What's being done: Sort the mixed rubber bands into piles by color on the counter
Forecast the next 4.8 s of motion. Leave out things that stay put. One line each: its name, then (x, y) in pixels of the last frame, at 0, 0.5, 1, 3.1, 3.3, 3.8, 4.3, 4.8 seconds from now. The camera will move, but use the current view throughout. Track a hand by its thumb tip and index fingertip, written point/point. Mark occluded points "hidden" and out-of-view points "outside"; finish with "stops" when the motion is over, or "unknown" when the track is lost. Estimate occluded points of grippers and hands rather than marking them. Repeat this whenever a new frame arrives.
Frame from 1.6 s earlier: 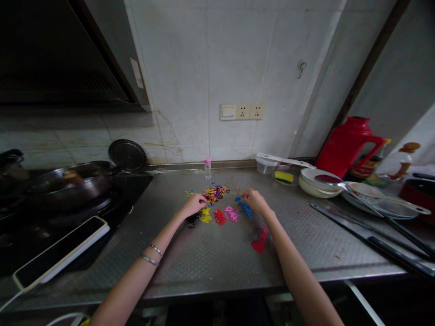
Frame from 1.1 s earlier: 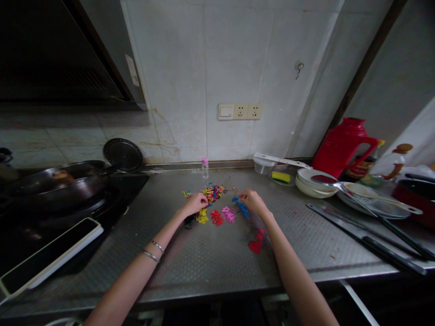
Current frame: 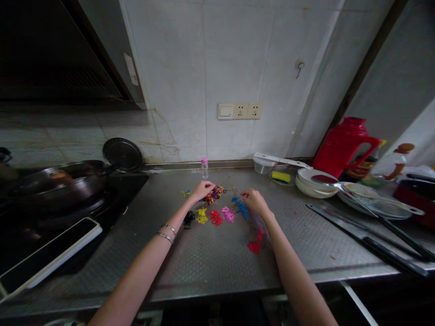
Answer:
left hand: (215, 186)/(216, 189) (192, 189)/(193, 191) (194, 191)/(196, 193) (207, 200)/(209, 201) (209, 205)/(211, 206) (204, 202)/(208, 202) (191, 196)/(193, 196) (191, 196)/(193, 197)
right hand: (245, 197)/(241, 195) (238, 200)/(233, 198) (222, 201)/(216, 196) (230, 200)/(225, 197) (230, 200)/(225, 198) (231, 200)/(226, 198) (215, 202)/(212, 200) (215, 199)/(212, 196)

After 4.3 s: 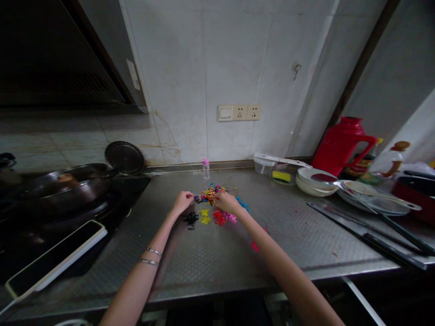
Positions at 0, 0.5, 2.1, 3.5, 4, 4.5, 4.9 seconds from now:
black rubber band: hidden hidden hidden (210, 199) (211, 199) (206, 195) (189, 208)
left hand: (194, 197)/(196, 197) (194, 197)/(196, 198) (210, 202)/(212, 201) (211, 201)/(211, 202) (211, 202)/(214, 202) (207, 196)/(208, 197) (190, 208)/(190, 211)
right hand: (218, 202)/(215, 201) (218, 200)/(214, 196) (236, 201)/(230, 198) stops

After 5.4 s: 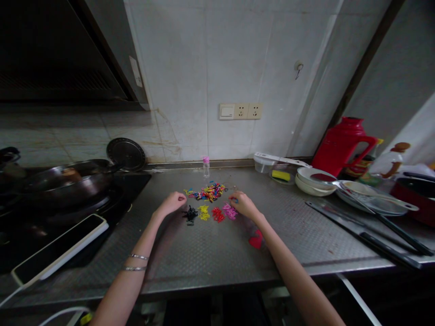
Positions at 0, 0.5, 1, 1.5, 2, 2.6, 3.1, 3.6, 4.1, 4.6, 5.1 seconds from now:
yellow rubber band: hidden hidden (215, 195) (220, 191) (202, 199) (202, 201) hidden hidden hidden hidden hidden
left hand: (185, 201)/(187, 203) (187, 202)/(189, 204) (187, 200)/(189, 202) (186, 201)/(188, 203) (183, 201)/(185, 203) (185, 202)/(188, 201) (198, 205)/(198, 205) (205, 201)/(206, 200) (200, 202)/(202, 204) (191, 193)/(191, 194) (188, 193)/(188, 194)
right hand: (232, 201)/(228, 200) (220, 198)/(215, 198) (218, 198)/(214, 198) (221, 195)/(218, 194) (207, 202)/(202, 200) (204, 202)/(198, 199) (222, 192)/(219, 191) (224, 193)/(222, 193) (219, 197)/(214, 196) (213, 200)/(210, 199) (215, 200)/(214, 200)

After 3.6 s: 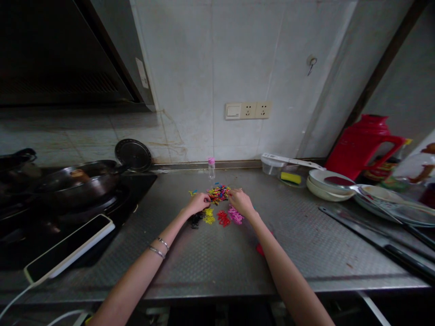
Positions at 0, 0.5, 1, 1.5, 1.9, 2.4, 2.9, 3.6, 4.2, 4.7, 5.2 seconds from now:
black rubber band: hidden hidden hidden hidden hidden hidden (203, 198) (204, 199) (204, 200) (193, 206) hidden
left hand: (210, 204)/(211, 203) (205, 204)/(207, 206) (196, 195)/(196, 195) (193, 195)/(193, 195) (200, 200)/(201, 200) (203, 202)/(204, 201) (203, 200)/(204, 201) (203, 201)/(204, 203) (202, 203)/(205, 204) (192, 207)/(194, 210) (192, 194)/(193, 197)
right hand: (230, 195)/(228, 196) (224, 200)/(220, 199) (218, 203)/(216, 201) (220, 202)/(219, 202) (213, 207)/(210, 207) (221, 202)/(216, 200) (221, 203)/(216, 201) (220, 202)/(219, 203) (221, 200)/(220, 201) (221, 201)/(220, 202) (205, 207)/(203, 208)

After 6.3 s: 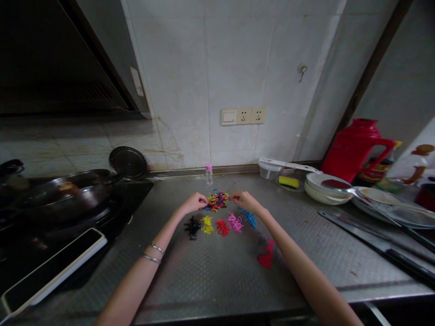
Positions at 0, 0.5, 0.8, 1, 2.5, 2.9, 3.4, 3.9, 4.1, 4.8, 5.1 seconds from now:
left hand: (207, 204)/(209, 206) (211, 209)/(212, 210) (211, 208)/(212, 210) (211, 209)/(212, 209) (206, 206)/(207, 209) (203, 204)/(203, 206) (203, 203)/(203, 206) (204, 204)/(204, 207) (206, 205)/(206, 208) (212, 212)/(213, 212) (216, 212)/(218, 210)
right hand: (234, 200)/(229, 199) (237, 202)/(232, 202) (237, 203)/(232, 202) (237, 203)/(232, 203) (232, 203)/(230, 203) (221, 209)/(221, 206) (220, 206)/(222, 204) (220, 207)/(219, 207) (222, 205)/(220, 205) (232, 204)/(228, 206) (233, 204)/(229, 204)

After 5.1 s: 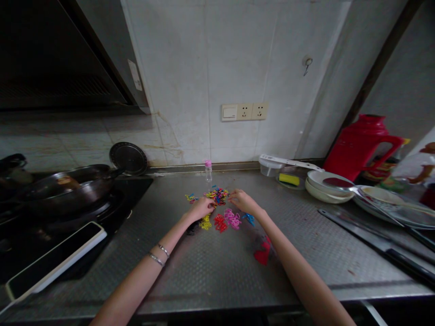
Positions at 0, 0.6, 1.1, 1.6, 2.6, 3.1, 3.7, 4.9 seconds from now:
red rubber band: hidden hidden hidden (215, 193) (217, 197) (218, 211) hidden hidden
left hand: (214, 208)/(216, 207) (213, 204)/(214, 205) (214, 200)/(214, 201) (216, 193)/(216, 194) (219, 197)/(219, 198) (218, 210)/(219, 211) (195, 193)/(195, 194) (210, 207)/(212, 207)
right hand: (231, 200)/(227, 201) (232, 200)/(228, 200) (232, 202)/(227, 201) (226, 204)/(223, 201) (225, 202)/(223, 201) (226, 201)/(226, 200) (216, 202)/(217, 202) (224, 200)/(223, 201)

